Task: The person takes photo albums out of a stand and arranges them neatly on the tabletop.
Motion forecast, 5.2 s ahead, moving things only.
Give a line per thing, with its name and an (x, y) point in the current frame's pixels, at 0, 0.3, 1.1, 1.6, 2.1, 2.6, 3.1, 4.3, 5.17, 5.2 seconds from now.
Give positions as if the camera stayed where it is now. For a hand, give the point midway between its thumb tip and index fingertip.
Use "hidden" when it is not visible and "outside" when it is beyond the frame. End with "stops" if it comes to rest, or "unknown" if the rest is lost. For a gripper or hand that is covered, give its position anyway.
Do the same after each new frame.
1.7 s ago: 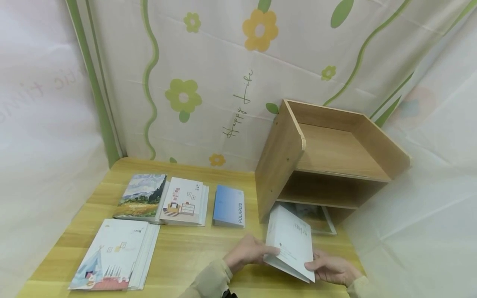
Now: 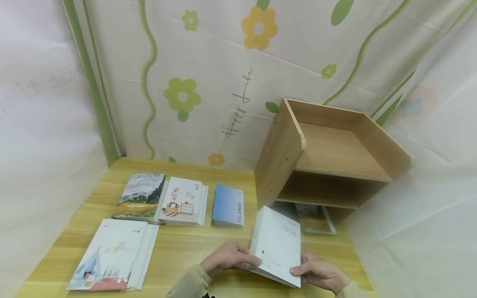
white photo album with printed text: (277, 246) (274, 245) (274, 246) (275, 245) (274, 246) (273, 246) (266, 243) (247, 241) (235, 241) (235, 241)
left hand: (257, 267) (253, 267) (253, 267) (252, 267) (251, 266) (250, 266) (244, 264) (224, 263) (211, 262) (210, 262)
right hand: (290, 270) (286, 268) (286, 268) (286, 268) (284, 268) (282, 268) (275, 265) (255, 261) (244, 261) (244, 261)

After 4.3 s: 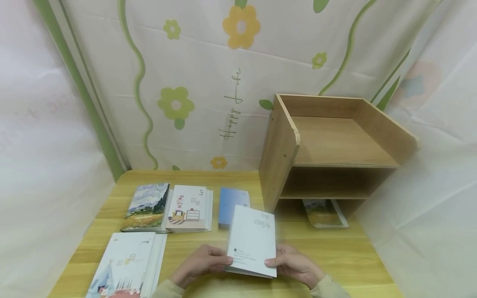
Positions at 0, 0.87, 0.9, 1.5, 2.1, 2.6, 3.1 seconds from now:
white photo album with printed text: (253, 241) (241, 242) (241, 242) (232, 243) (219, 244) (212, 243) (205, 246)
left hand: (231, 264) (218, 265) (218, 265) (208, 266) (193, 268) (185, 267) (176, 269)
right hand: (263, 260) (252, 261) (252, 261) (245, 262) (233, 264) (228, 263) (223, 266)

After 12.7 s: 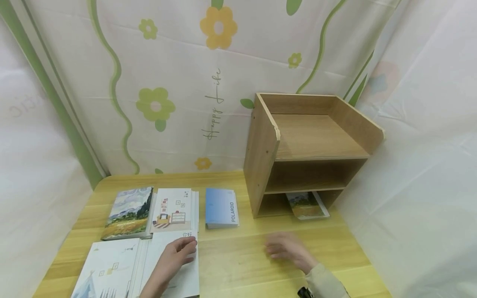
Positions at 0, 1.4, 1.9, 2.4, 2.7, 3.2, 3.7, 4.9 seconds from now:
left hand: (194, 242) (235, 235) (244, 234) (251, 230) (256, 230) (266, 229) (272, 227) (288, 216)
right hand: (269, 242) (296, 233) (302, 230) (308, 229) (312, 227) (321, 225) (324, 221) (327, 214)

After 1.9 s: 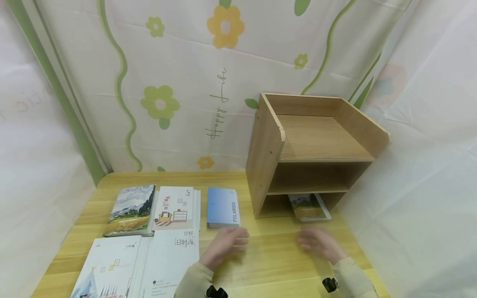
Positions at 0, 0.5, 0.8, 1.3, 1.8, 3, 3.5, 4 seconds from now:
left hand: (246, 234) (253, 231) (258, 231) (268, 230) (274, 229) (290, 217) (295, 216) (299, 216)
right hand: (304, 232) (310, 231) (314, 230) (323, 227) (326, 223) (330, 216) stops

